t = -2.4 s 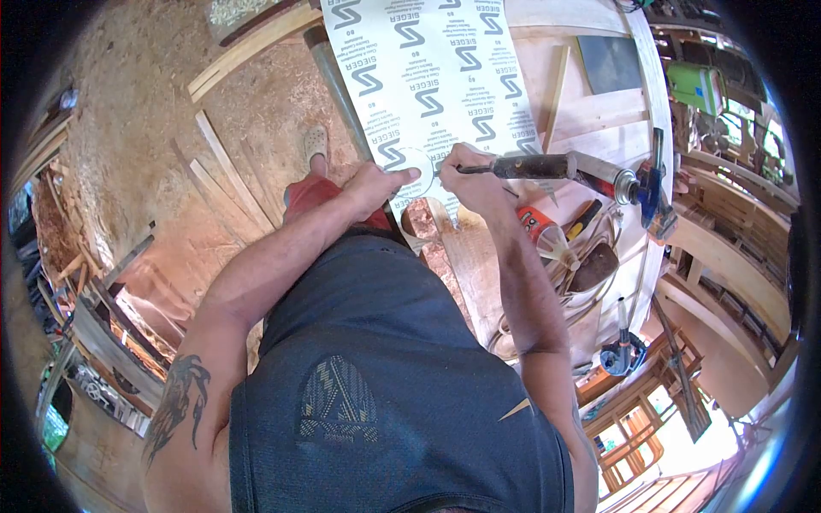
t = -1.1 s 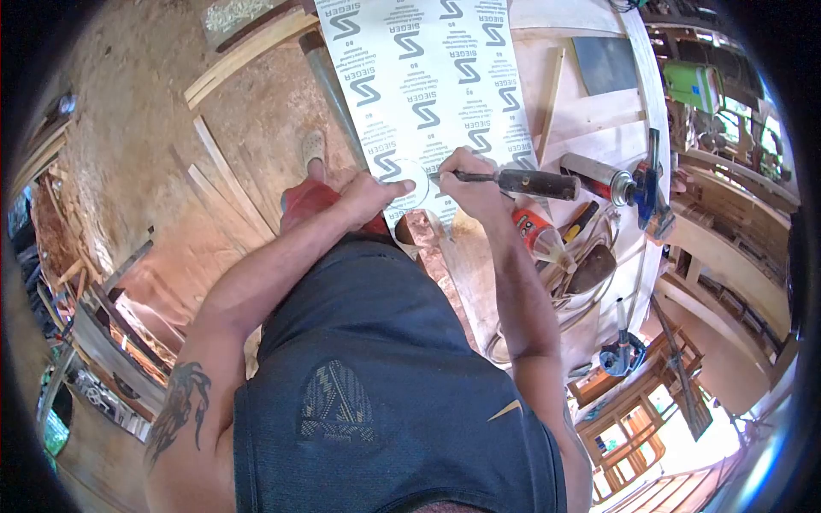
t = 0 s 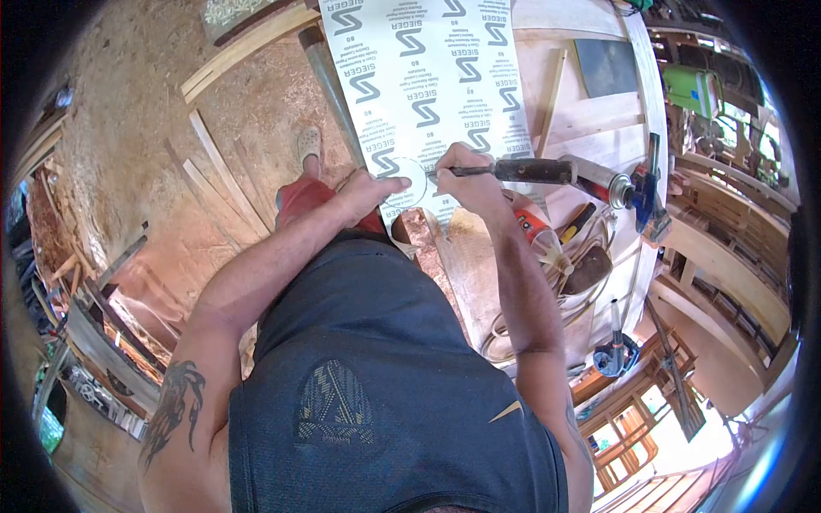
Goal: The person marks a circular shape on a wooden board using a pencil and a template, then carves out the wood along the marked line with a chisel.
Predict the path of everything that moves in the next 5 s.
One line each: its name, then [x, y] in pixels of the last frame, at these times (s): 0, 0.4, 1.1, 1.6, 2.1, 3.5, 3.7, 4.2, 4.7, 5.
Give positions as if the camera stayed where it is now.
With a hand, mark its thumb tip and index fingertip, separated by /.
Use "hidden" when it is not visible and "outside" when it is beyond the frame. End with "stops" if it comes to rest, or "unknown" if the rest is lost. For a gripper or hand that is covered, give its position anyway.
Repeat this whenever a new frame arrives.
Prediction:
white printed sandpaper sheet: [423, 85] [423, 84] [423, 82] [424, 81] [424, 81] [443, 47] [443, 47] [443, 47] [439, 31] outside
chisel with dark wooden handle: [503, 169] [502, 168] [497, 168] [497, 171] [496, 176] [490, 295] [477, 305] [430, 316] [444, 262] [441, 267]
left hand: [408, 183]/[409, 172] [406, 183]/[408, 172] [408, 177]/[410, 171] [406, 177]/[409, 171] [407, 176]/[408, 171] [416, 189]/[409, 171] [507, 105]/[512, 90] unknown
right hand: [441, 172]/[444, 171] [439, 171]/[444, 171] [439, 169]/[444, 169] [439, 170]/[444, 172] [437, 172]/[446, 173] [467, 241]/[472, 240] [468, 247]/[472, 248] [441, 257]/[438, 259] [436, 208]/[434, 209] [435, 204]/[434, 203]

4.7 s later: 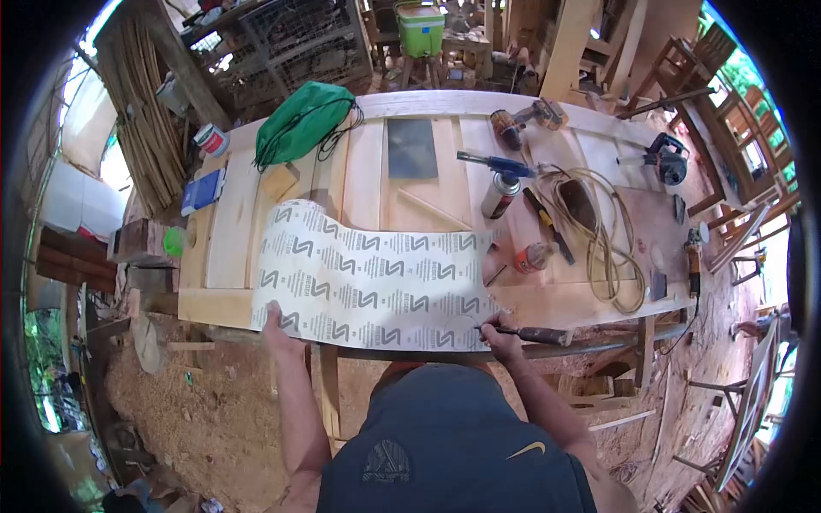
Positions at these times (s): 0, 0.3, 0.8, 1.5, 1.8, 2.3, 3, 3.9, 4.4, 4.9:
white printed sandpaper sheet: [369, 285] [339, 265] [364, 220] [384, 222] [391, 223] [393, 226] [399, 238] [419, 231] [421, 239] [420, 240]
chisel with dark wooden handle: [523, 333] [520, 340] [519, 361] [520, 364] [521, 369] [542, 347] [538, 306] [474, 314] [463, 313] [462, 316]
left hand: [273, 303]/[274, 294] [240, 246]/[241, 235] [296, 154]/[308, 151] [309, 158]/[312, 157] [325, 147]/[320, 150] [349, 270]/[335, 266] [377, 354]/[377, 358] [387, 353]/[384, 343] [391, 344]/[393, 337] [386, 337]/[392, 333]
right hand: [485, 326]/[486, 327] [478, 330]/[478, 329] [478, 341]/[479, 340] [478, 343]/[480, 342] [480, 346]/[482, 345] [500, 317]/[501, 314] [492, 320]/[489, 318] [429, 322]/[430, 320] [423, 326]/[423, 325] [421, 328]/[422, 325]

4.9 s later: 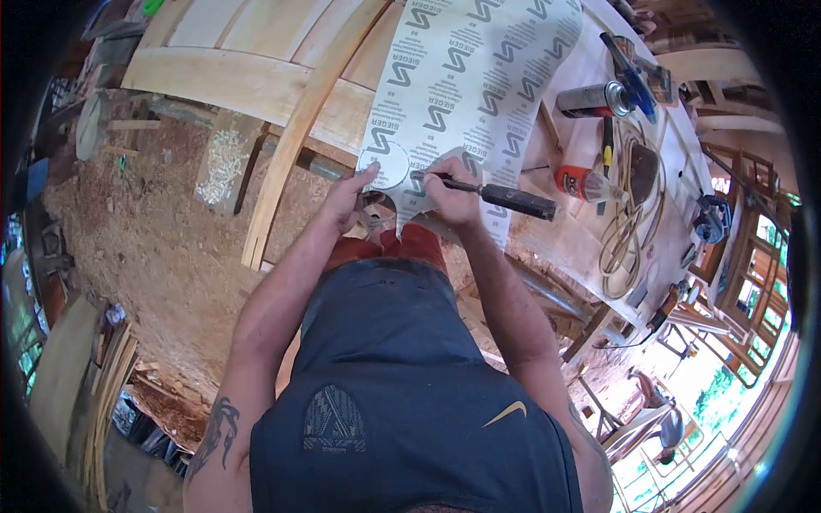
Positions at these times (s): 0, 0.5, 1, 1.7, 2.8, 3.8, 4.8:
white printed sandpaper sheet: [468, 80] [471, 75] [469, 68] [470, 64] [455, 63] stops
chisel with dark wooden handle: [488, 192] [484, 172] [474, 145] [469, 139] [468, 140] [467, 151] [469, 153]
right hand: [429, 177]/[431, 175] [426, 164]/[428, 163] [419, 156]/[426, 155] [415, 155]/[420, 152] [412, 158]/[420, 156] [411, 162]/[417, 161] [413, 163]/[420, 163]

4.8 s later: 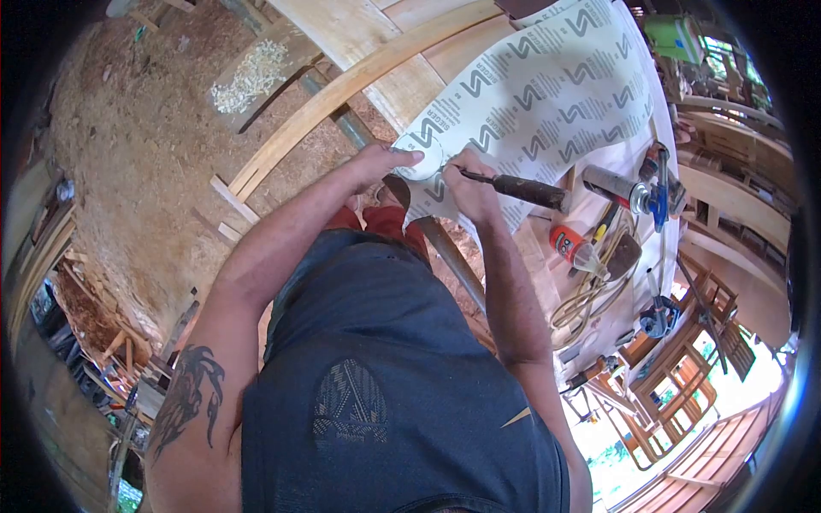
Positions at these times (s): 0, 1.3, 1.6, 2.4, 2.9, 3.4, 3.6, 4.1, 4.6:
chisel with dark wooden handle: [503, 183] [512, 180] [508, 180] [507, 175] [505, 172] [505, 163] [504, 162] [499, 159] [496, 167]

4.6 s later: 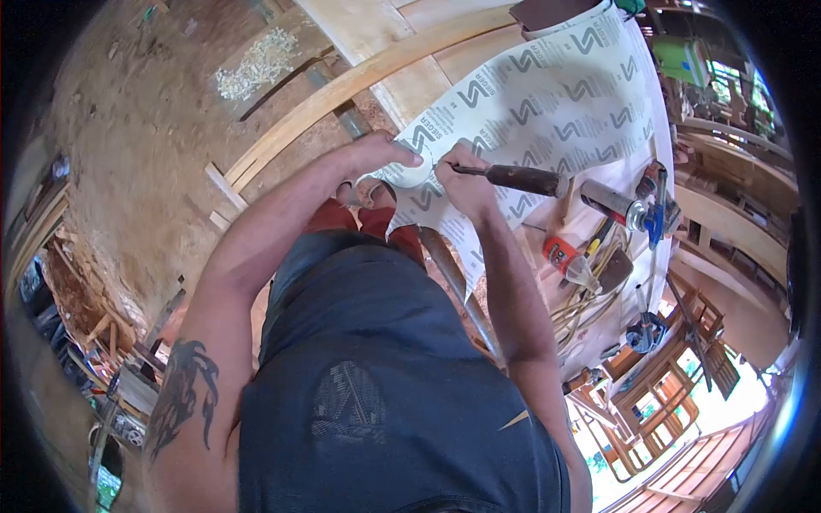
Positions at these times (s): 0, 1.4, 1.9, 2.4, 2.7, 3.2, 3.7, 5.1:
chisel with dark wooden handle: [498, 174] [498, 183] [524, 183] [509, 149] [510, 145] [507, 137] [505, 133] [499, 146]
right hand: [441, 166]/[445, 167] [441, 168]/[443, 171] [463, 168]/[457, 166] [446, 158]/[451, 154] [450, 156]/[461, 162] [444, 153]/[449, 150] stops

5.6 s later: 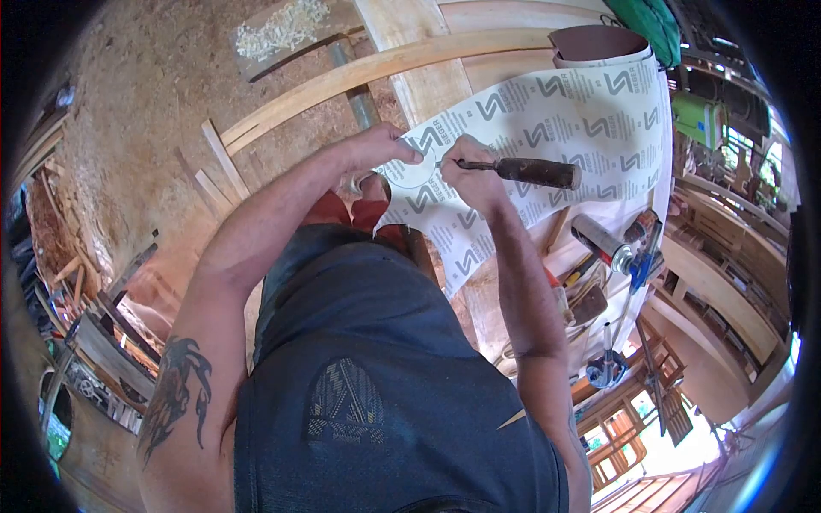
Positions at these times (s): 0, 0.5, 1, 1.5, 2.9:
white printed sandpaper sheet: [538, 141] [538, 141] [539, 141] [539, 141] [558, 148]
chisel with dark wooden handle: [507, 168] [506, 172] [505, 174] [522, 175] [511, 253]
left hand: [421, 160]/[414, 160] [421, 161]/[416, 161] [418, 161]/[415, 158] [421, 162]/[417, 158] [448, 104]/[444, 90]
right hand: [445, 163]/[454, 163] [445, 165]/[452, 164] [447, 166]/[454, 165] [459, 165]/[459, 166] [504, 201]/[508, 197]

